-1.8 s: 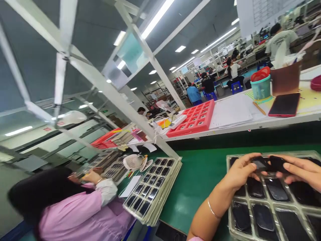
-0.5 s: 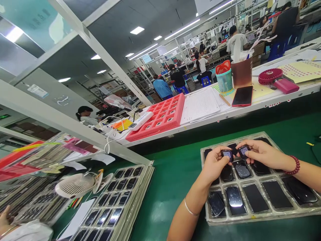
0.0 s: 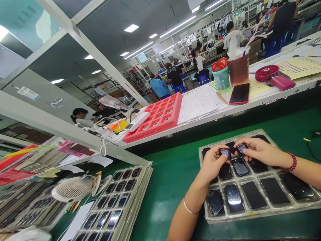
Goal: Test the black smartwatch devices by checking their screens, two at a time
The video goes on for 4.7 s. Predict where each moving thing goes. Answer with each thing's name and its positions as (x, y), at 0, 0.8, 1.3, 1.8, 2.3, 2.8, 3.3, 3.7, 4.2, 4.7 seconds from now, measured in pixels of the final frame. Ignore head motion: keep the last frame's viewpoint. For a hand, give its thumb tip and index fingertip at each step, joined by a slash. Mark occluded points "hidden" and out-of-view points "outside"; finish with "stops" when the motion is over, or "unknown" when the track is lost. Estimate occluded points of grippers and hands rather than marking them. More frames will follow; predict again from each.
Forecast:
left hand: (231, 156)/(230, 149) (230, 156)/(228, 147) (228, 158)/(227, 147) (225, 149)/(228, 146) (230, 154)/(228, 144) (231, 158)/(228, 144) stops

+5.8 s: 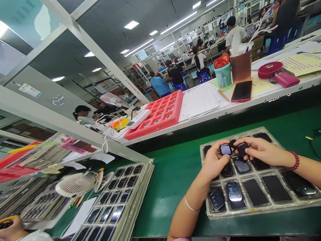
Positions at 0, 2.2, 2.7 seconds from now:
left hand: (231, 157)/(230, 143) (237, 159)/(232, 146) (232, 156)/(230, 142)

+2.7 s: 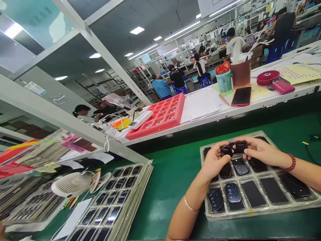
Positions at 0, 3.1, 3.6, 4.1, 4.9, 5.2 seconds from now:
clear plastic tray of smartwatches: (251, 175) hidden hidden (108, 204) stops
black smartwatch: hidden hidden hidden (252, 152) (240, 141) (240, 145)

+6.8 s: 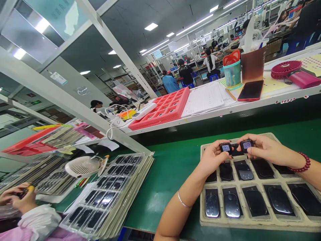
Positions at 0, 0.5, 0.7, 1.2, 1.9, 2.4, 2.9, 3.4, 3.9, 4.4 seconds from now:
left hand: (232, 154)/(231, 144) (231, 153)/(230, 146) (231, 153)/(230, 146) (231, 153)/(231, 145) (229, 149)/(229, 145) (228, 151)/(231, 145) (231, 158)/(230, 145) (231, 150)/(231, 143) (229, 148)/(230, 141) (231, 153)/(231, 145)
right hand: (242, 152)/(238, 146) (241, 149)/(238, 149) (241, 150)/(238, 149) (241, 150)/(239, 148) (243, 146)/(237, 144) (243, 149)/(237, 146) (244, 156)/(233, 145) (242, 150)/(234, 147) (243, 145)/(236, 144) (242, 151)/(235, 146)

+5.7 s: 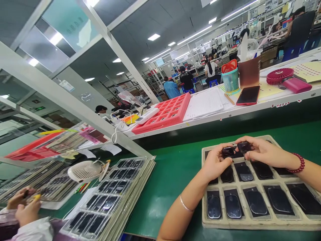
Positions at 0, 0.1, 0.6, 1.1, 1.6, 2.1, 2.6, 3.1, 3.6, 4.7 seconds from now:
left hand: (236, 161)/(235, 147) (236, 160)/(234, 148) (234, 158)/(233, 148) (233, 161)/(232, 145) (233, 158)/(232, 148) (229, 158)/(231, 145) (230, 156)/(231, 145) (231, 157)/(230, 144) (233, 155)/(231, 148) (231, 153)/(232, 144)
right hand: (243, 156)/(233, 147) (243, 156)/(233, 147) (243, 157)/(232, 150) (243, 158)/(232, 149) (244, 155)/(233, 148) (243, 155)/(233, 147) (243, 155)/(234, 148) (243, 156)/(233, 149) (243, 155)/(233, 149) (242, 151)/(241, 151)

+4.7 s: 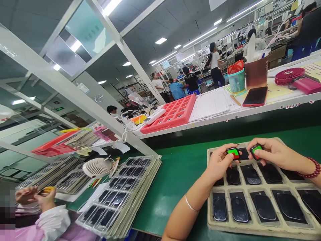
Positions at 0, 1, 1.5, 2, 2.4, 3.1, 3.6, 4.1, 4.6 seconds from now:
black smartwatch: (233, 153) (230, 153) (231, 153) (231, 152) (230, 152) (222, 141) (231, 149) (234, 152) (234, 153)
black smartwatch: (256, 150) (252, 150) (254, 151) (251, 151) (251, 153) (255, 133) (251, 146) (254, 150) (254, 151)
left hand: (237, 155)/(238, 146) (238, 158)/(235, 145) (235, 155)/(236, 144) (238, 160)/(236, 143) (236, 157)/(236, 146) (219, 139)/(231, 140) (240, 161)/(233, 142) (240, 159)/(239, 144) (239, 160)/(238, 144)
right hand: (249, 153)/(248, 153) (251, 158)/(241, 146) (250, 158)/(241, 150) (251, 156)/(241, 148) (251, 159)/(239, 151) (257, 130)/(245, 138) (252, 158)/(242, 142) (250, 158)/(244, 151) (251, 157)/(244, 153)

